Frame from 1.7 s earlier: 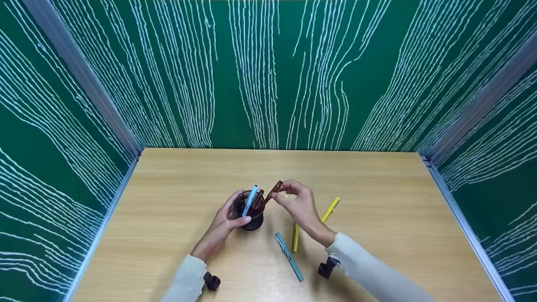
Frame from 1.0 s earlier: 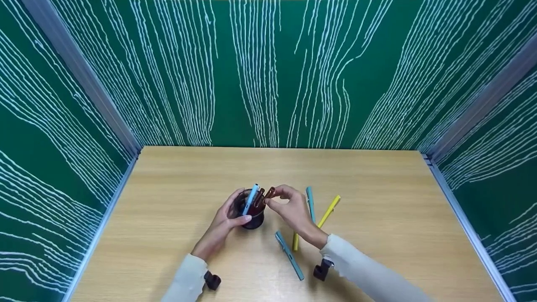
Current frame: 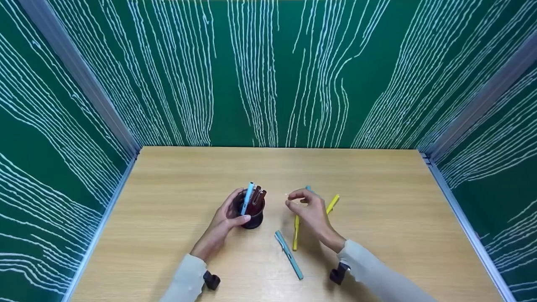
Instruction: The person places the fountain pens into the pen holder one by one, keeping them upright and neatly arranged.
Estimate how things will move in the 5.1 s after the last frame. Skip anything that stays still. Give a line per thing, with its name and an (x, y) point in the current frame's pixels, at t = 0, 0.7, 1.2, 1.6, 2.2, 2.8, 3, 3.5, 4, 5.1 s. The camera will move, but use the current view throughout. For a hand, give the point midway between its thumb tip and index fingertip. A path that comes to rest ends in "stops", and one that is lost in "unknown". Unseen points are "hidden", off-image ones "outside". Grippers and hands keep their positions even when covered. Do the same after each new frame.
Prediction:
yellow fountain pen: (330, 208) (330, 208) (330, 208) (330, 208) (329, 210) (329, 209) (329, 209) (337, 205) (344, 203) (341, 202)
right hand: (298, 198) (331, 199) (343, 203) (345, 205) (339, 203) (335, 207) (336, 207) (344, 203) (350, 201) (349, 196)

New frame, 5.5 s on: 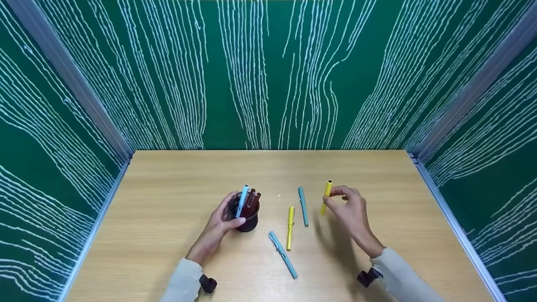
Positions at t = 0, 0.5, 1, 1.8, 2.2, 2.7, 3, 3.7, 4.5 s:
yellow fountain pen: (326, 198) (315, 197) (305, 197) (287, 194) (275, 191) (255, 196) (249, 202) (248, 205) (247, 208)
right hand: (337, 194) (325, 193) (316, 192) (298, 189) (286, 187) (265, 191) (260, 197) (259, 199) (275, 194)

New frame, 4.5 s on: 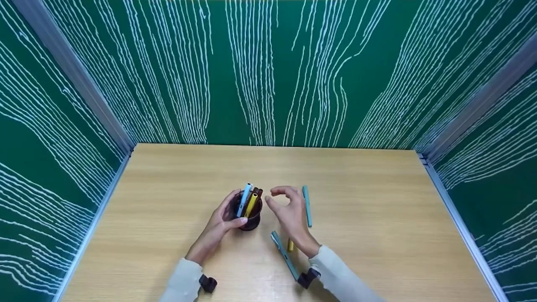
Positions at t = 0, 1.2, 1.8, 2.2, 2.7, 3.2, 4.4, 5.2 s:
right hand: (279, 193) (316, 198) (314, 197) (314, 198) (313, 199) (314, 199) (322, 205) (314, 208)

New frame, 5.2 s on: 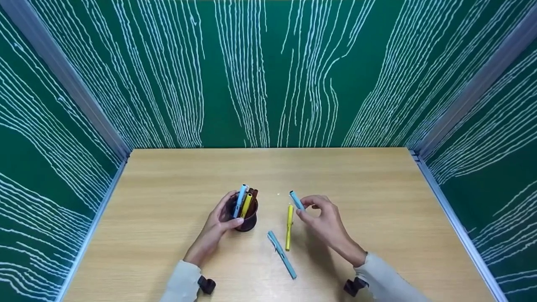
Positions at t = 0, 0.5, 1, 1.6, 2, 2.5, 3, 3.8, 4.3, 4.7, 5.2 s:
teal fountain pen: (302, 209) (293, 207) (282, 203) (269, 198) (263, 195) (259, 198) (259, 202) (252, 209) stops
right hand: (308, 206) (300, 204) (290, 199) (279, 193) (273, 190) (270, 192) (270, 198) (266, 202) (273, 204) (282, 210) (293, 216)

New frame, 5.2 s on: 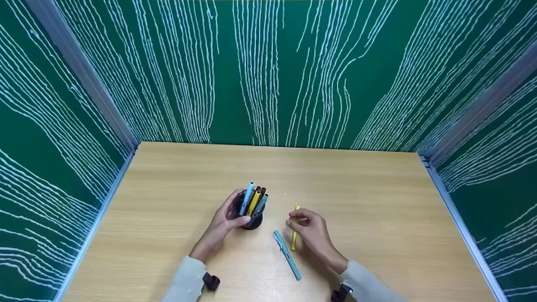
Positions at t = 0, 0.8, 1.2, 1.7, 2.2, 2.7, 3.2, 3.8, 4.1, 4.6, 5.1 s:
right hand: (299, 217) (308, 221) (309, 218) (304, 218) (301, 220) (301, 224) (302, 225) (308, 223) (311, 221) (310, 219) (306, 217)

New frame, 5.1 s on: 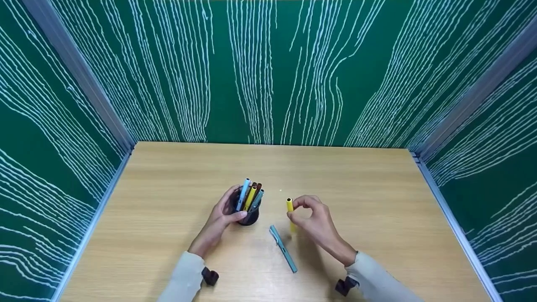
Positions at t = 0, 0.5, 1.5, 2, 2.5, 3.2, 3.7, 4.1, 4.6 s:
yellow fountain pen: (291, 216) (283, 209) (264, 193) (257, 190) (255, 197) (254, 205) stops
right hand: (300, 210) (292, 203) (275, 185) (267, 182) (267, 191) (272, 191) (288, 199) (294, 210) (295, 223)

